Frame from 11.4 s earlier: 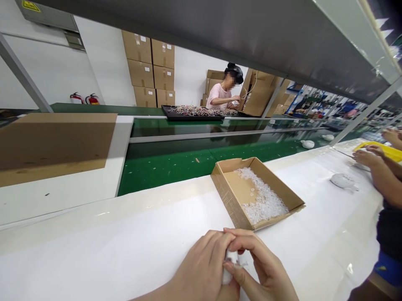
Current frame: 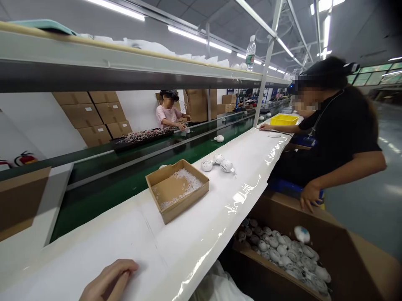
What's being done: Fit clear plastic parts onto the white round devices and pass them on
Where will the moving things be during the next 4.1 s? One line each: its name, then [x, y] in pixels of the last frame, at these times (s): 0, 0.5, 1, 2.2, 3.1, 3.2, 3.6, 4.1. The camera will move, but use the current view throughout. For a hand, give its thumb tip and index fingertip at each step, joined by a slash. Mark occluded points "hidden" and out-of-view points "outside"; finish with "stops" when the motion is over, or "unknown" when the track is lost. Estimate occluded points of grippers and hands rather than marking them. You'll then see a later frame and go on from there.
white round device with blue cap and wires: [163, 167] [163, 167] [163, 167] [135, 186] [112, 210] [114, 219] [138, 240] [155, 251]
white round slotted device: hidden hidden [253, 216] [220, 180] [216, 174] stops
white round slotted device: hidden hidden [273, 175] [217, 162] stops
white round slotted device: hidden hidden [247, 168] [224, 170] [218, 161] stops

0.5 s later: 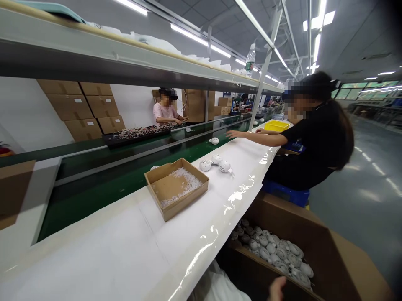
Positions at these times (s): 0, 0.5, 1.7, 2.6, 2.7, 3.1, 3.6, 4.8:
white round device with blue cap and wires: [155, 169] [155, 169] [131, 184] [109, 208] [111, 217] [137, 237] [154, 248] [155, 250]
white round slotted device: hidden [257, 212] [219, 179] [215, 173] stops
white round slotted device: hidden [273, 176] [218, 162] stops
white round slotted device: hidden [248, 169] [223, 170] [217, 162] stops

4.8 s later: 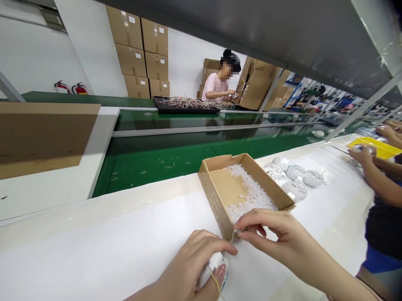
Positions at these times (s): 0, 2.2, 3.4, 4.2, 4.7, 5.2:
white round device with blue cap and wires: [212, 271] [216, 273] [211, 265] [217, 269] [218, 264] [211, 262]
left hand: [220, 268]/[237, 257] [230, 282]/[232, 259] [220, 246]/[220, 237] [213, 253]/[232, 233] [211, 252]/[229, 231] [208, 256]/[230, 233]
right hand: [237, 234]/[233, 235] [276, 260]/[272, 242] [253, 188]/[249, 191] [248, 193]/[246, 196] unknown

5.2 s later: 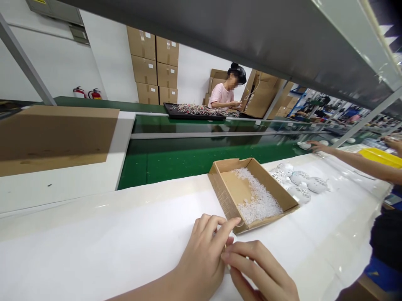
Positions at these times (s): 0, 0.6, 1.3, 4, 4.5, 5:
white round device with blue cap and wires: [225, 247] [233, 252] [237, 259] hidden hidden hidden
white round slotted device: [299, 194] [299, 194] [299, 194] [232, 264] [224, 251] [221, 252]
small clear plastic part: hidden hidden hidden hidden [258, 192] [240, 251]
left hand: [222, 243]/[241, 223] [240, 263]/[241, 242] [237, 270]/[239, 243] [245, 281]/[244, 254] [234, 248]/[235, 243] [233, 251]/[230, 248]

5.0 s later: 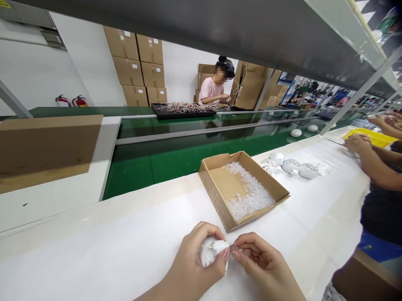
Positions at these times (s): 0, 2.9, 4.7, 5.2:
white round slotted device: [214, 253] [219, 255] [221, 271] [222, 275]
left hand: [223, 252]/[221, 248] [233, 259]/[236, 240] [234, 273]/[242, 273] [240, 280]/[243, 253]
right hand: [233, 249]/[232, 247] [259, 240]/[242, 229] unknown

